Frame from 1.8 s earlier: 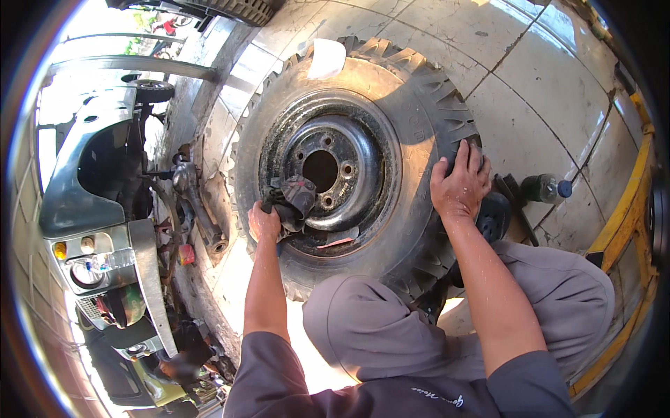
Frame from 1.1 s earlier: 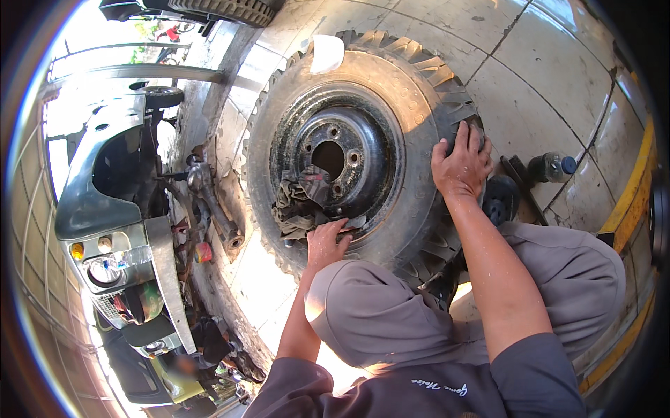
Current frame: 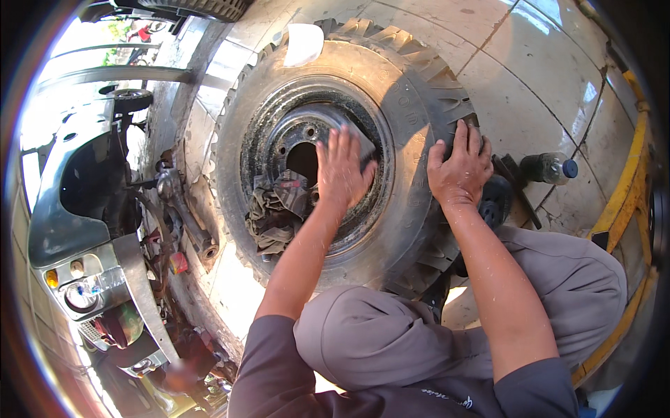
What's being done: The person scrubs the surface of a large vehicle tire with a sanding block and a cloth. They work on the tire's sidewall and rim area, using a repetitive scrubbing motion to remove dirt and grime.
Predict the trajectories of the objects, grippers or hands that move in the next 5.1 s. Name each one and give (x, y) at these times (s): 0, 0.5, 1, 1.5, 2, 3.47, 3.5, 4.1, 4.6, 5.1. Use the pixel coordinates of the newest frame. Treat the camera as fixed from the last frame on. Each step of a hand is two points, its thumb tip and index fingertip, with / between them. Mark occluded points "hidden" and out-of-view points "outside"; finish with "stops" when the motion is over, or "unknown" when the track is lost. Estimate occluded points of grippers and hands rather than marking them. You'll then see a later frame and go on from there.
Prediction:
gray and reddish sandpaper piece: (356, 145) (362, 168) (360, 178) (361, 179) (360, 176) (354, 190) (354, 190) (361, 187) (362, 185) (361, 180)
left hand: (372, 162)/(352, 133) (373, 184)/(362, 153) (370, 195)/(359, 165) (372, 194)/(358, 165) (372, 189)/(359, 160) (371, 201)/(360, 174) (371, 203)/(361, 175) (371, 199)/(362, 173) (373, 196)/(365, 172) (365, 195)/(359, 169)

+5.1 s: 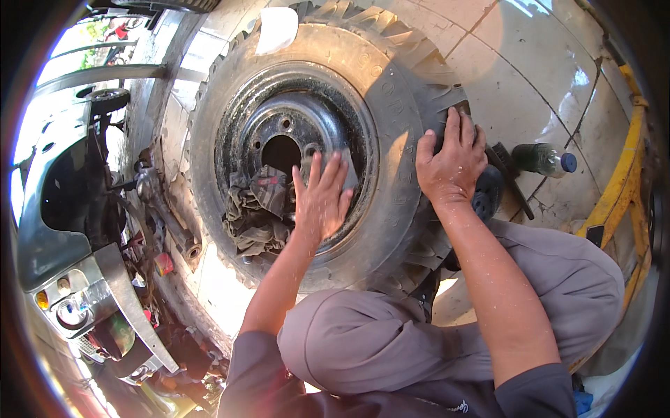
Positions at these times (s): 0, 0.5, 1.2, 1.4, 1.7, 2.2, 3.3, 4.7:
gray and reddish sandpaper piece: (341, 171) (337, 151) (336, 167) (337, 175) (327, 130) (317, 166) (314, 181) hidden
left hand: (346, 189)/(339, 161) (345, 172)/(338, 145) (347, 186)/(336, 158) (349, 192)/(340, 163) (343, 143)/(333, 119) (343, 176)/(324, 146) (284, 103)/(277, 94) (330, 140)/(318, 118)

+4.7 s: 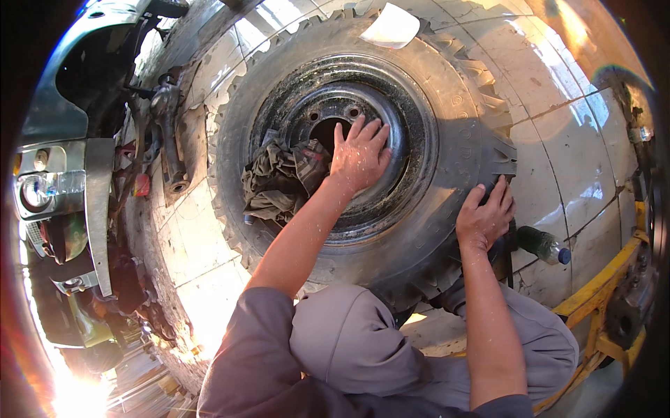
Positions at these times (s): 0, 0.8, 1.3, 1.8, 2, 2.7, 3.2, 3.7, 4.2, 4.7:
gray and reddish sandpaper piece: hidden (344, 174) (343, 179) (326, 197) (328, 194) (332, 202) (337, 176) (381, 181) (428, 176) (437, 162)
left hand: (387, 148)/(386, 124) (378, 194)/(376, 168) (341, 204)/(346, 193) (332, 223)/(338, 208) (335, 222)/(339, 209) (339, 220)/(343, 206) (340, 184)/(343, 178) (383, 200)/(385, 191) (344, 230)/(322, 213) (315, 259)/(287, 260)
right hand: (482, 187)/(505, 177) (482, 187)/(504, 178) (478, 182)/(501, 173) (474, 182)/(499, 174) (475, 181)/(499, 173) (477, 158)/(494, 142) (474, 152)/(491, 135) (432, 198)/(438, 155) (440, 175)/(436, 174) (439, 165)/(433, 157)

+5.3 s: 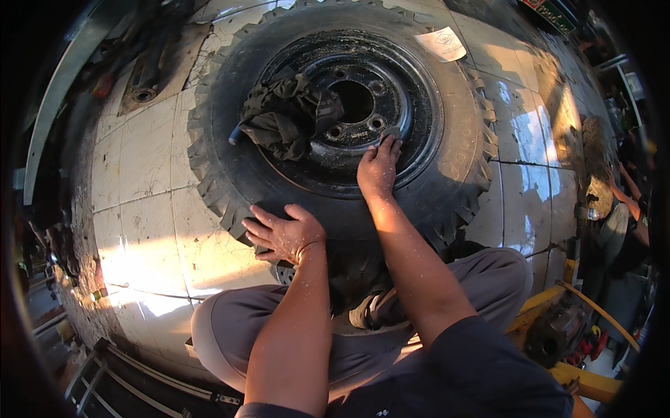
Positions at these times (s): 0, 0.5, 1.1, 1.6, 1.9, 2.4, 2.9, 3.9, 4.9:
gray and reddish sandpaper piece: (389, 137) (395, 126) (398, 128) (403, 120) (416, 104) (395, 133) (399, 131) (407, 123) (402, 128)
right hand: (378, 146)/(397, 134) (381, 134)/(400, 125) (387, 135)/(406, 126) (386, 134)/(406, 124) (401, 113)/(417, 107) (383, 138)/(404, 134) (387, 133)/(405, 128) (400, 128)/(410, 122) (392, 135)/(405, 126)

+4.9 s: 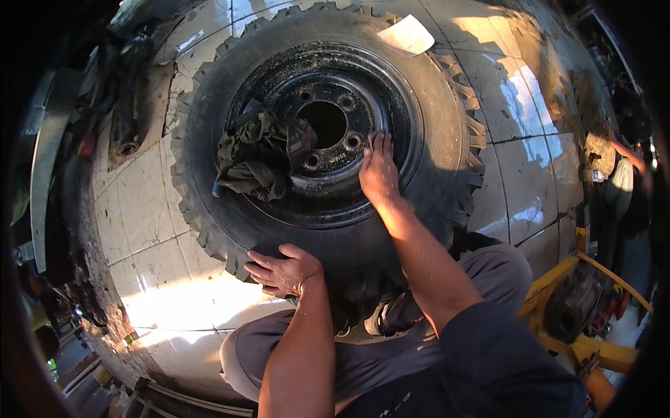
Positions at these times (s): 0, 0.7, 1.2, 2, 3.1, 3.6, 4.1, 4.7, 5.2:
gray and reddish sandpaper piece: (377, 138) (421, 110) (385, 127) (373, 143) (381, 132) (385, 119) (380, 136) stops
right hand: (367, 149)/(379, 134) (411, 114)/(415, 107) (372, 138)/(388, 129) (364, 149)/(381, 135) (372, 145)/(386, 129) (375, 134)/(387, 120) (373, 144)/(386, 130) (371, 148)/(386, 135) (367, 151)/(385, 138)

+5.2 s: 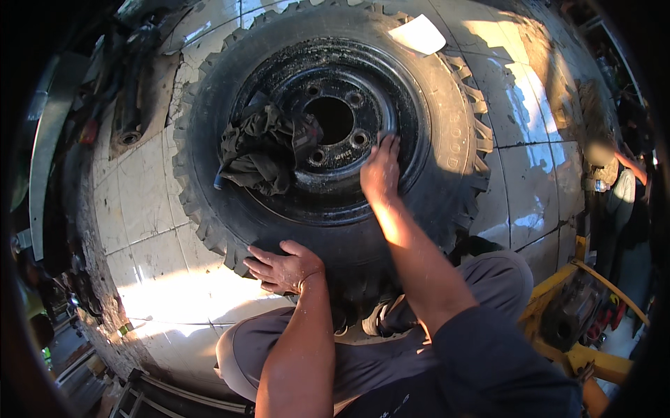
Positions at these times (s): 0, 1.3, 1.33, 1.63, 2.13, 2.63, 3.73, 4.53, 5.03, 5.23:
gray and reddish sandpaper piece: (385, 138) (424, 103) (430, 106) (378, 150) (378, 155) (390, 133) (382, 140) (385, 146) (393, 130) (379, 145)
right hand: (373, 149)/(391, 137) (413, 114)/(413, 113) (419, 114)/(418, 114) (372, 161)/(375, 150) (363, 167)/(380, 152) (377, 147)/(393, 132) (369, 157)/(386, 136) (370, 162)/(387, 143) (377, 147)/(395, 128) (361, 166)/(383, 142)

